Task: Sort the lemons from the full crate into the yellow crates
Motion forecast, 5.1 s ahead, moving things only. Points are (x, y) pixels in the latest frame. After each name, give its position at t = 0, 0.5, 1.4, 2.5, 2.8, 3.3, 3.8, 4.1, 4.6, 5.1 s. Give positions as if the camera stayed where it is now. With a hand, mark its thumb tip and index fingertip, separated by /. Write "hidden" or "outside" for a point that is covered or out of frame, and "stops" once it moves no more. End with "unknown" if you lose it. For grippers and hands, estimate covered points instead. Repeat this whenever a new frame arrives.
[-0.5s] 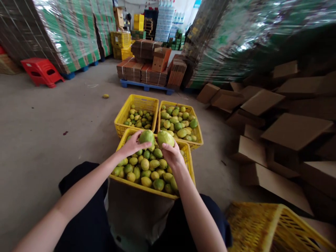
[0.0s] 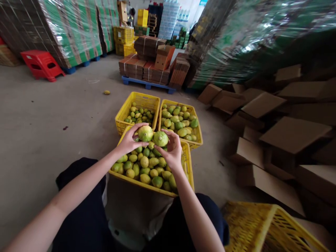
yellow-green lemon: (145, 133) (146, 134) (137, 129) (144, 142) (145, 145) (146, 144) (146, 144) (142, 149) (134, 136) (140, 141)
large green lemon: (161, 139) (162, 139) (163, 142) (158, 143) (158, 144) (159, 144) (160, 143) (155, 146) (159, 147) (160, 145)
left hand: (150, 144)/(148, 126) (151, 145)/(149, 126) (134, 123)/(142, 125) (145, 144)/(145, 133) (144, 145)/(145, 134) (142, 144)/(146, 134) (146, 147)/(147, 134) (148, 158)/(149, 141) (131, 124)/(140, 129) (141, 131)/(144, 128)
right hand: (154, 145)/(166, 133) (157, 146)/(166, 135) (167, 134)/(160, 136) (151, 143)/(154, 138) (149, 145)/(154, 140) (151, 144)/(154, 139) (151, 145)/(155, 139) (144, 153)/(152, 140) (162, 134)/(155, 138) (166, 135)/(163, 135)

